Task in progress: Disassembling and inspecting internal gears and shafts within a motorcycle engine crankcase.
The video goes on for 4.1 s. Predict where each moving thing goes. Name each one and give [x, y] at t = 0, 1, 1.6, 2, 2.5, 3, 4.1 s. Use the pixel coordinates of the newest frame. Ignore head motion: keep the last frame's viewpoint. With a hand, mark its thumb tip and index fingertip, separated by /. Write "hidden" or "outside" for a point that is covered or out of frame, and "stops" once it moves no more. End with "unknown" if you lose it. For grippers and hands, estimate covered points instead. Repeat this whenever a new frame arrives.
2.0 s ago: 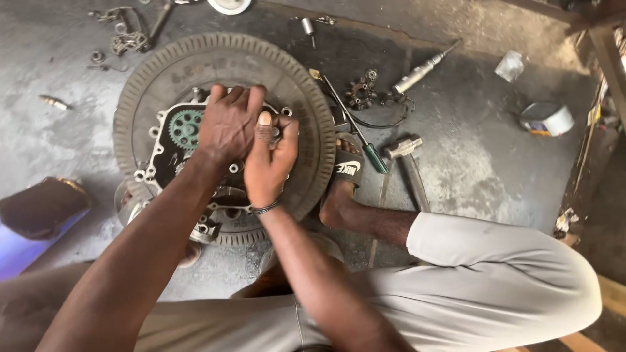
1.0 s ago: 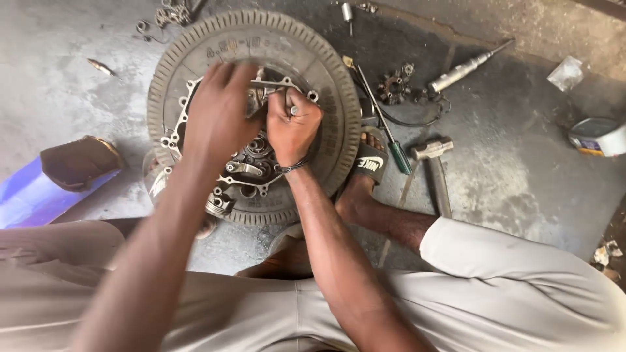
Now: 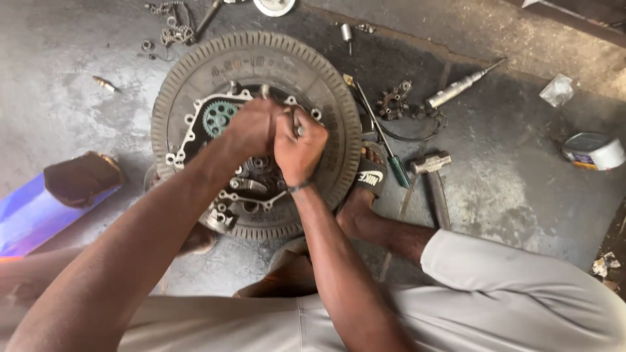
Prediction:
open engine crankcase with green gear: [243, 152] [234, 148] [237, 142] [239, 143] [235, 144] stops
left hand: [277, 136]/[279, 131] [286, 144]/[286, 119] [287, 144]/[289, 121] [286, 143]/[290, 125] [281, 143]/[290, 126] [278, 138]/[286, 128] [283, 125]/[270, 126]
right hand: [285, 111]/[288, 125] [299, 153]/[308, 105] [299, 153]/[305, 93] [296, 154]/[304, 96] [285, 154]/[304, 104] [284, 153]/[303, 113] [294, 134]/[313, 123]

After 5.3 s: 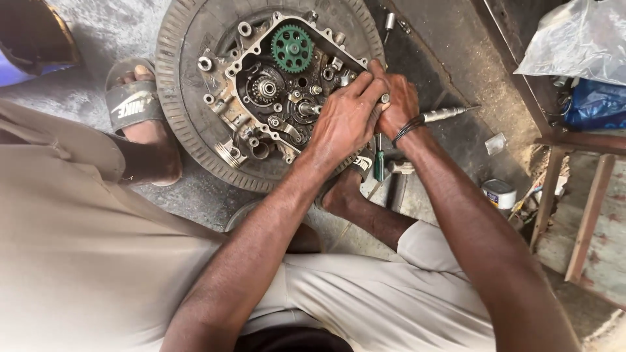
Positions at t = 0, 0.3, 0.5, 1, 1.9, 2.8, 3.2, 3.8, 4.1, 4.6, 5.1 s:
open engine crankcase with green gear: [289, 90] [287, 92] [288, 82] [280, 84] [293, 80] [298, 73] [298, 74] [289, 76] [290, 78] [288, 85] [280, 91]
steel splined gear shaft: [381, 99] [380, 102] [381, 97] [369, 94] [381, 88] hidden hidden [385, 105] [375, 92] [372, 96] [358, 95]
left hand: [381, 106]/[381, 89] [361, 97]/[383, 80] [362, 95]/[384, 73] [358, 87]/[375, 81] [379, 100]/[383, 79] [408, 119]/[395, 124] [393, 130]/[373, 126] [410, 92]/[393, 110] [413, 77]/[395, 99] [415, 74]/[397, 95] [416, 71]/[394, 93]
right hand: [370, 71]/[364, 76] [361, 82]/[369, 64] [374, 59]/[360, 47] [349, 72]/[348, 67] [365, 57]/[362, 73] [361, 57]/[375, 88] [370, 58]/[375, 87] [365, 69]/[357, 52] [362, 67]/[361, 60] [361, 71]/[359, 55] [360, 61]/[357, 41]

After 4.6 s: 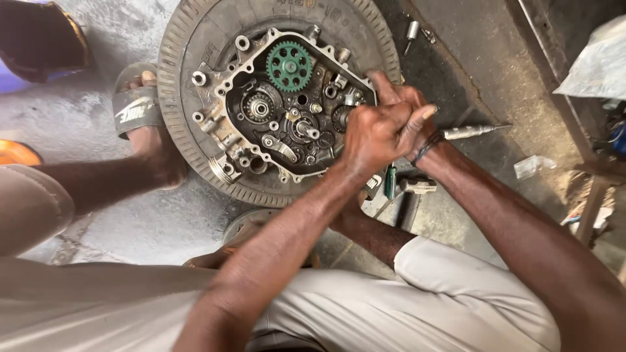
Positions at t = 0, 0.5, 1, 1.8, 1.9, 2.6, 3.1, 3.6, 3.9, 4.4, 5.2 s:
open engine crankcase with green gear: [289, 105] [280, 109] [279, 99] [281, 103] [280, 105] [272, 113] [280, 115] [283, 111] [278, 109] [270, 111] [273, 114]
steel splined gear shaft: [377, 127] [362, 124] [354, 113] [351, 119] [347, 115] [350, 122] [352, 127] [354, 124] [353, 127] [342, 118] [345, 121]
left hand: [427, 112]/[404, 128] [428, 110]/[401, 127] [416, 116]/[409, 117] [415, 112]/[397, 133] [419, 105]/[394, 130] [400, 126]/[395, 123] [400, 123]/[394, 134] [409, 115]/[396, 131] [397, 118]/[396, 126] [394, 101]/[381, 122] [393, 101]/[380, 123]
right hand: [369, 95]/[369, 75] [369, 86]/[368, 61] [384, 80]/[368, 68] [366, 95]/[355, 71] [368, 90]/[357, 71] [364, 118]/[355, 83] [371, 93]/[363, 76] [362, 96]/[363, 77] [362, 92]/[358, 74] [363, 92]/[353, 69] [351, 100]/[348, 75]

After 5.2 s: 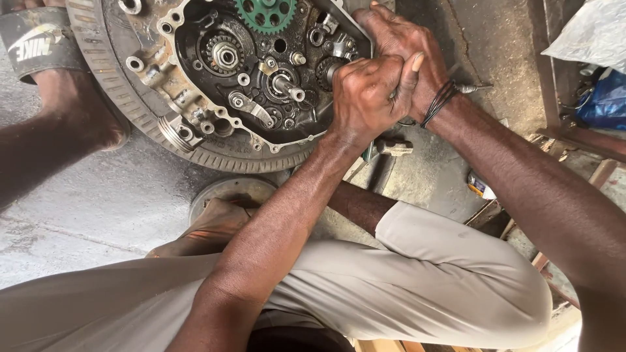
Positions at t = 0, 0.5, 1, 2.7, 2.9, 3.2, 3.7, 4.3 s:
open engine crankcase with green gear: [259, 64] [249, 64] [305, 45] [271, 61] [265, 62] [265, 69] [261, 72] [252, 65]
long green-handled screwdriver: [370, 153] [370, 153] [374, 90] hidden [509, 157] [477, 181] [513, 194] [450, 214]
steel splined gear shaft: [354, 80] [364, 94] [349, 93] [356, 90] [354, 90] [352, 98] [348, 97] [341, 90]
left hand: [420, 58]/[396, 86] [395, 62]/[388, 88] [371, 64]/[351, 97] [441, 78]/[420, 91] [440, 82]/[421, 94] [423, 95]/[419, 93] [412, 90]/[414, 91] [396, 86]/[401, 90]
right hand: [358, 52]/[356, 16] [400, 104]/[402, 90] [379, 135]/[387, 119] unknown

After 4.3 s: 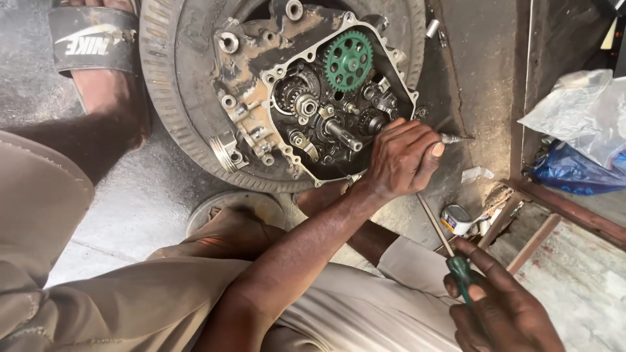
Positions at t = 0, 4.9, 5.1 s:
open engine crankcase with green gear: [315, 98] [303, 92] [298, 88]
long green-handled screwdriver: [445, 244] [449, 217] [479, 210]
steel splined gear shaft: [387, 135] [388, 120] [386, 118]
left hand: [439, 145]/[434, 145] [458, 124]/[434, 140] [458, 124]/[432, 140]
right hand: [468, 292]/[460, 257] [467, 269]/[472, 243] [498, 254]/[504, 232]

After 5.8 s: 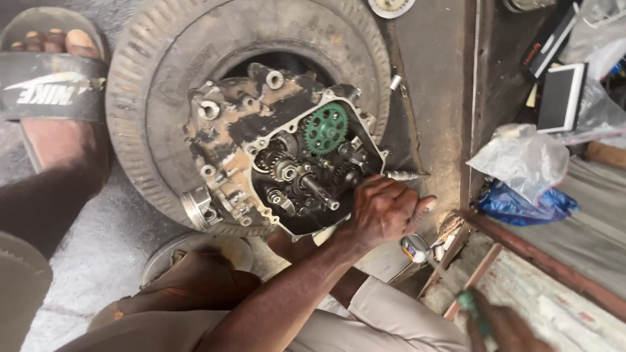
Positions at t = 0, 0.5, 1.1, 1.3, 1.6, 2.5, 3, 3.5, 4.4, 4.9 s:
open engine crankcase with green gear: [291, 156] [291, 156] [299, 142] [293, 144] [289, 148] [290, 148] [298, 142] [299, 144] [348, 176] [322, 171]
long green-handled screwdriver: [455, 286] [399, 293] [422, 282] [404, 283] [419, 278] [451, 279] [454, 255] [492, 253] [421, 181] [394, 197]
steel splined gear shaft: [366, 189] [368, 189] [367, 176] [367, 178] [369, 182] [369, 181] [371, 178] [369, 177] [382, 201] [384, 194]
left hand: [432, 201]/[408, 207] [433, 201]/[408, 208] [425, 207]/[394, 206] [428, 194]/[398, 203] [435, 191]/[405, 202] [434, 194]/[408, 199] [438, 190]/[411, 197] [438, 190]/[409, 197] [412, 181]/[382, 197] [417, 177]/[386, 192]
right hand: [469, 319]/[467, 291] [408, 333]/[408, 311] [432, 315]/[436, 286] [413, 327]/[412, 296] [436, 321]/[434, 297] [472, 321]/[467, 281] [487, 295]/[481, 263] [509, 291]/[510, 267] [366, 203]/[376, 185] [352, 209]/[351, 192]

